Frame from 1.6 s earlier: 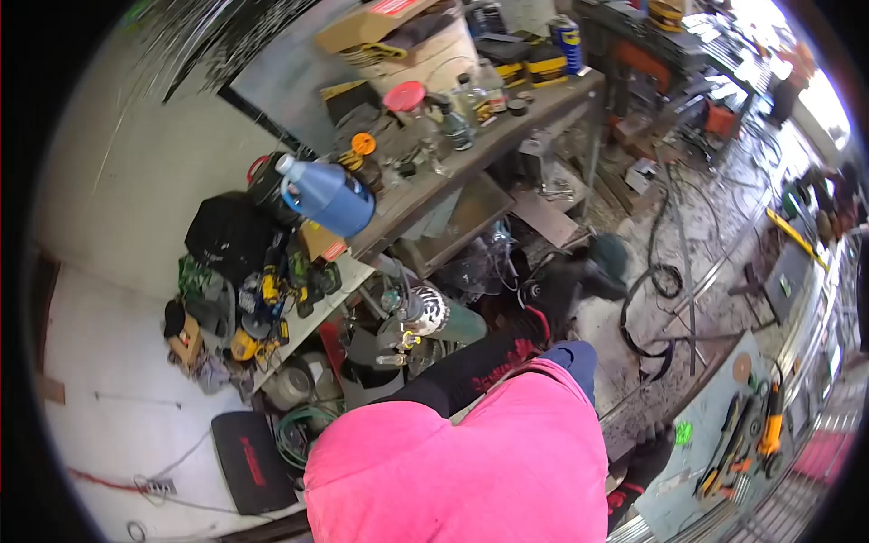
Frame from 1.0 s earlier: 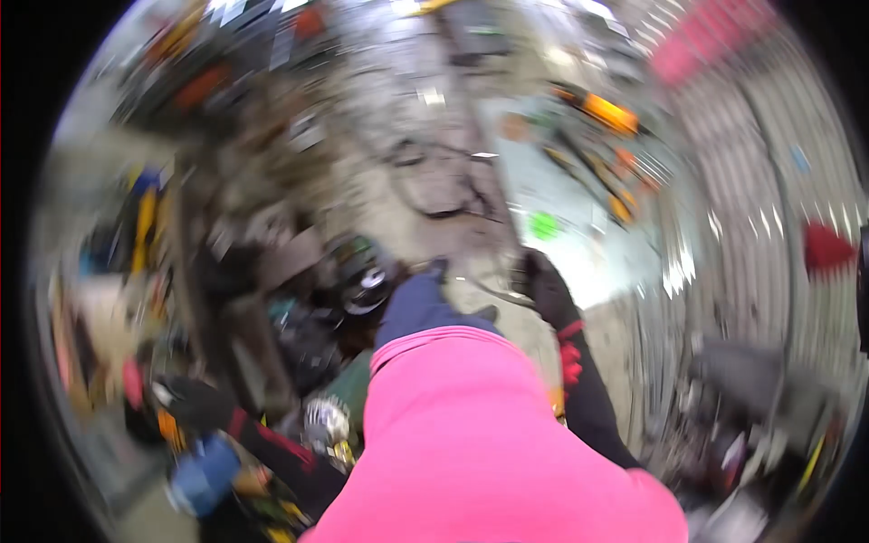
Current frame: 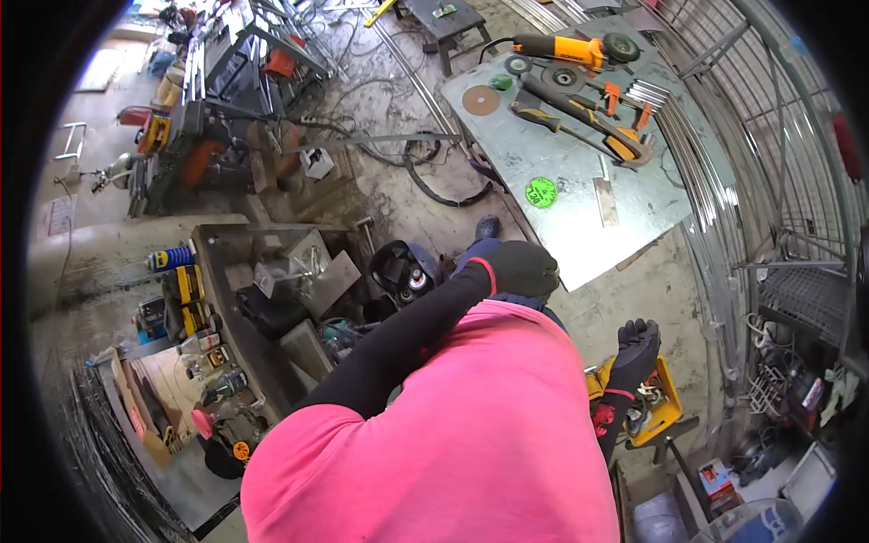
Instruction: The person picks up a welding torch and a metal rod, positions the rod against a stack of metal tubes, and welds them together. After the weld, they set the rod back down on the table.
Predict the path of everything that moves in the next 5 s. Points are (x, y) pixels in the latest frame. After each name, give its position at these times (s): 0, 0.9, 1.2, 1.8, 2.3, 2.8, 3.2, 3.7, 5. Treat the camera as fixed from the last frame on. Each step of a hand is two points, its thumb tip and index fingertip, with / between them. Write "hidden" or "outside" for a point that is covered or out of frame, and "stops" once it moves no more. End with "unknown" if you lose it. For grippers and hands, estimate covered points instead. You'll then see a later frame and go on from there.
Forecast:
black TIG welding torch with pink nozzle: hidden hidden hidden hidden hidden (473, 194) (406, 174) (435, 131) (432, 134)
left hand: (551, 282)/(539, 275) (502, 189)/(502, 186) (500, 197)/(498, 194) (509, 195)/(507, 193) (513, 185)/(519, 183) (455, 207)/(455, 216) (352, 222)/(372, 225) (374, 168)/(376, 158) (402, 134)/(404, 148)
right hand: (652, 326)/(647, 318) (507, 193)/(509, 184) (512, 206)/(512, 184) (510, 182)/(513, 173) (507, 182)/(509, 167) (516, 190)/(523, 174) (460, 191)/(441, 210) (451, 121)/(440, 112) (430, 136)/(473, 102)

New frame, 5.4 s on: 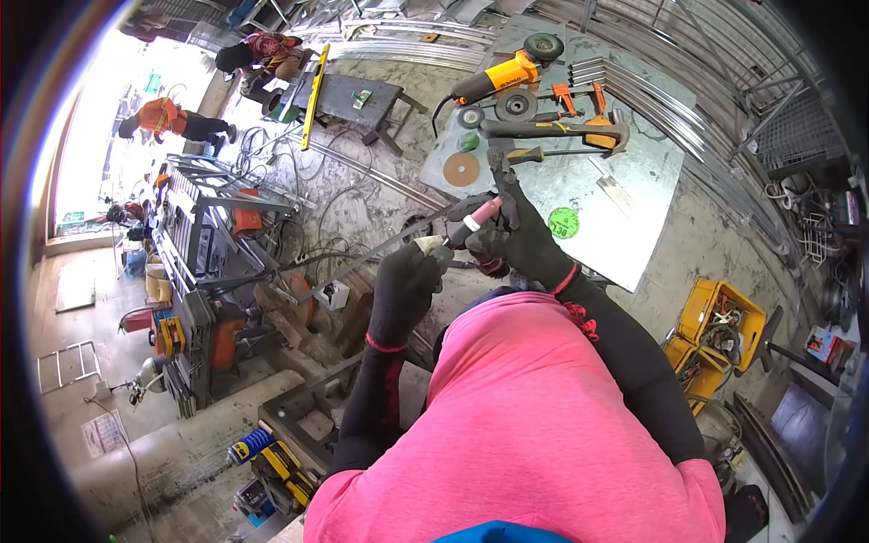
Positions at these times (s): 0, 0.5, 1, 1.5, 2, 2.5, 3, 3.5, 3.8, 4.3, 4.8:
black TIG welding torch with pink nozzle: (466, 235) (473, 236) (473, 237) (475, 232) (469, 238) (471, 238) (552, 204) (533, 161) (528, 168) (521, 168) (519, 166)
L-shaped steel tube: (641, 114) (641, 114) (641, 114) (641, 114) (641, 114) (641, 114) (641, 114) (641, 114) (641, 114) (646, 120) (691, 126)
left hand: (442, 256)/(440, 263) (446, 255)/(449, 267) (444, 244)/(453, 266) (456, 249)/(450, 253) (444, 255)/(448, 264) (453, 259)/(451, 260) (500, 243)/(495, 203) (552, 205)/(554, 202) (547, 203)/(548, 198) stops
right hand: (469, 242)/(477, 188) (475, 242)/(489, 164) (474, 245)/(486, 165) (479, 232)/(486, 168) (475, 242)/(491, 166) (476, 242)/(488, 174) (562, 181)/(558, 176) (709, 184)/(706, 182) (706, 153)/(694, 163) (699, 149)/(694, 167) (733, 152)/(720, 167)

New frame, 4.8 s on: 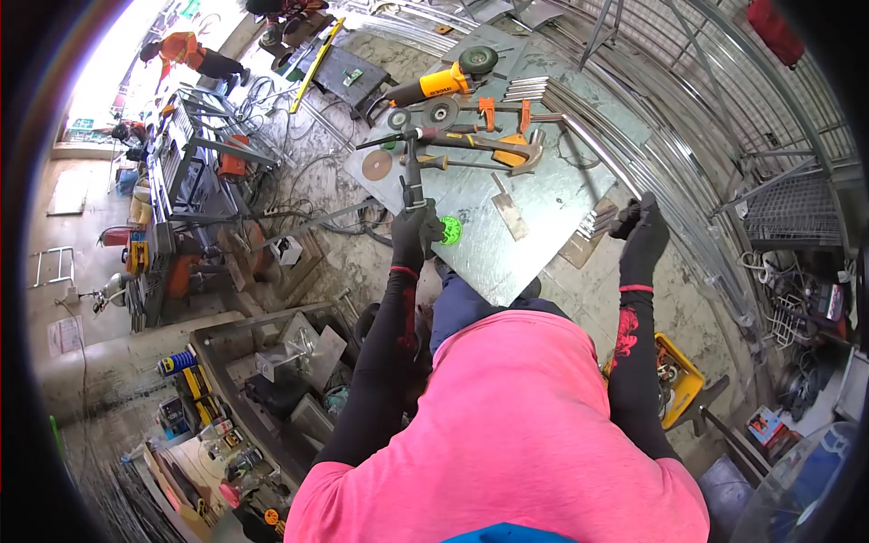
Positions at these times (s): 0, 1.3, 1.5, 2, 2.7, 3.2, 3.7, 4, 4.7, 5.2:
black TIG welding torch with pink nozzle: (413, 171) (423, 194) (422, 195) (421, 199) (424, 206) (423, 208) (406, 229) (392, 232) (392, 213) (413, 215)
L-shaped steel tube: (602, 156) (514, 237) stops
bunch of L-shaped steel tubes: (591, 125) (591, 125) (591, 125) (591, 125) (580, 121) (575, 121) (549, 161) (491, 227) (487, 223) (484, 222)
left hand: (424, 206)/(432, 203) (432, 229)/(427, 218) (427, 230)/(422, 219) (428, 231)/(423, 223) (428, 239)/(423, 229) (428, 240)/(423, 230) (427, 257)/(423, 253) (417, 259)/(415, 258) (413, 246)/(408, 238) (423, 248)/(416, 238)
right hand: (651, 193)/(632, 207) (576, 284)/(573, 279) (571, 290)/(571, 277) (603, 214)/(619, 192) (609, 171)/(617, 158) (596, 170)/(608, 151) (586, 220)/(589, 194) (542, 253)/(535, 223) (508, 255)/(515, 219) (502, 247)/(502, 207)

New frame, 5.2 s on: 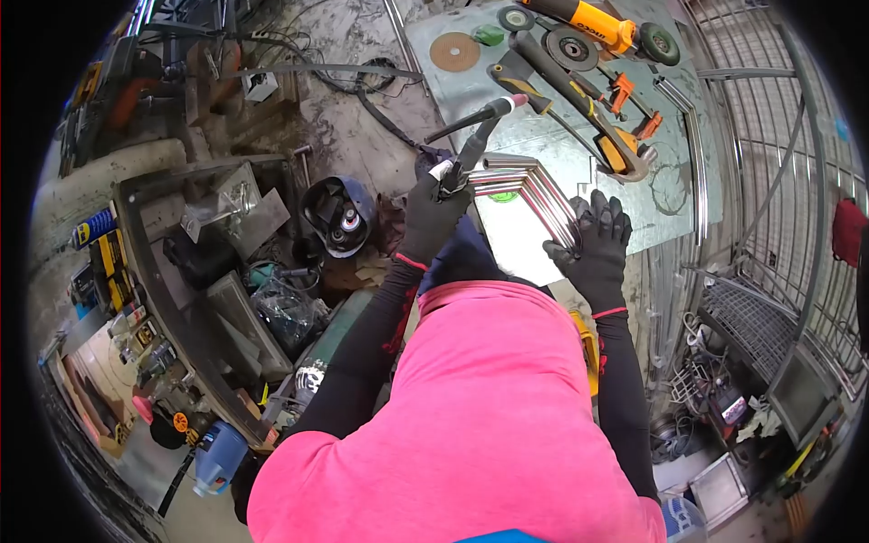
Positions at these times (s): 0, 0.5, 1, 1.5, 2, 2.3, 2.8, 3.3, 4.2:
black TIG welding torch with pink nozzle: (475, 143) (478, 145) (464, 139) (448, 112) (460, 110) (471, 111) (468, 112) (474, 112) (466, 112)
bunch of L-shaped steel tubes: (557, 208) (544, 194) stops
small flat metal plate: (587, 194) (589, 197) (601, 209) (614, 223) stops
left hand: (467, 191)/(462, 170) (470, 189)/(459, 168) (460, 185)/(457, 165) (461, 158)/(455, 149) (465, 154)/(450, 134) stops
right hand: (555, 240)/(582, 203) (589, 216)/(602, 187) (570, 211)/(586, 186) (523, 204)/(553, 177) stops

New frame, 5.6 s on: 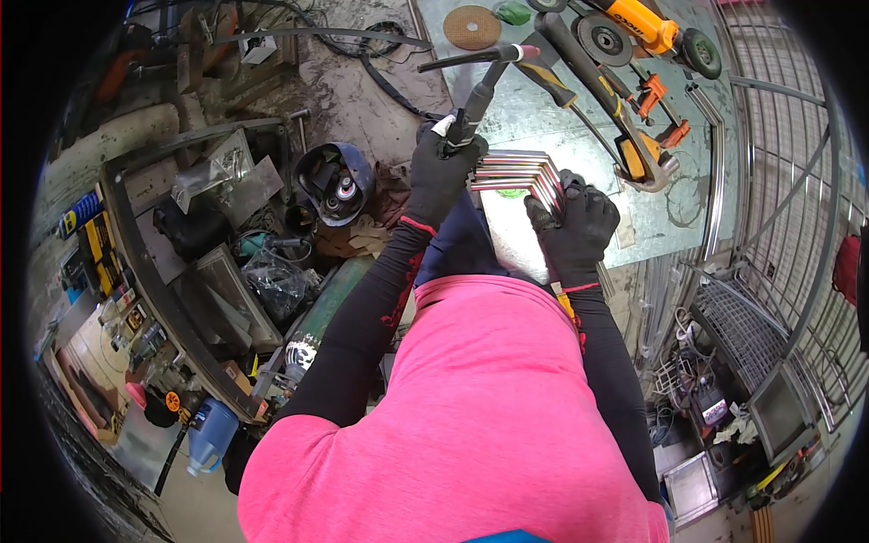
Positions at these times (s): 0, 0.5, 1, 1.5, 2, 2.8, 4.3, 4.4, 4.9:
black TIG welding torch with pink nozzle: (479, 96) (471, 95) (474, 92) (477, 78) (476, 83) (481, 81) (497, 89) (485, 85) (485, 84)
L-shaped steel tube: (713, 183) (713, 183) (713, 183) (713, 183) (713, 178) (734, 214) (562, 170) stops
left hand: (477, 145)/(463, 118) (479, 142)/(469, 129) (479, 137)/(466, 126) (477, 130)/(471, 122) (476, 129)/(469, 116) (480, 131)/(469, 112) (488, 131)/(475, 126) stops
right hand: (530, 200)/(569, 178) (534, 201)/(570, 176) (534, 201)/(570, 178) (606, 215)/(645, 201) (696, 238)/(710, 236) (705, 264)/(711, 258) (532, 206)/(576, 181) (533, 207)/(578, 183) (534, 209)/(577, 175)

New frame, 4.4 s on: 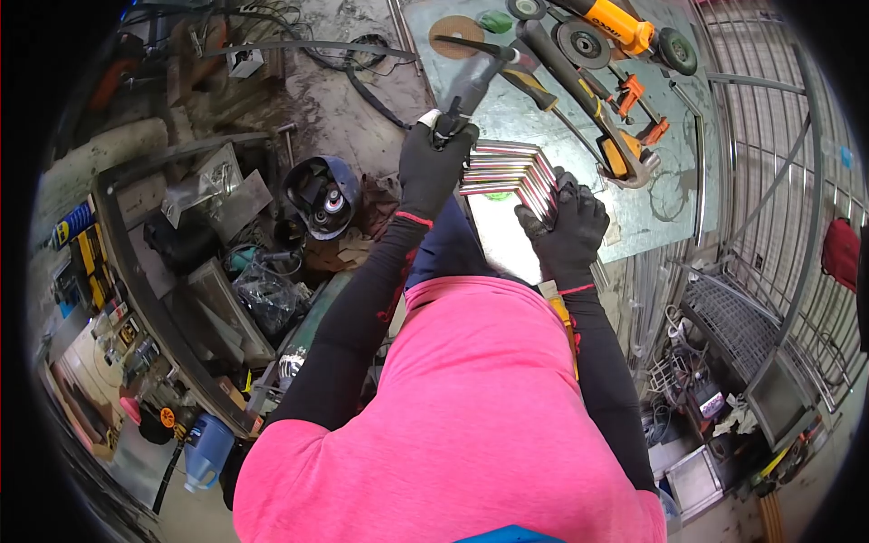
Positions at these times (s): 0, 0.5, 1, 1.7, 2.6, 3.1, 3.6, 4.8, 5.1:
L-shaped steel tube: (701, 171) (701, 171) (701, 171) (701, 171) (701, 171) (701, 171) (699, 165) (569, 180) (553, 150)
right hand: (520, 208)/(562, 183) (521, 210)/(562, 175) (522, 208)/(562, 177) (521, 207)/(564, 175) (522, 209)/(563, 174) (522, 209)/(564, 175) (703, 219)/(721, 216) (598, 243)/(605, 225) (528, 222)/(567, 185)

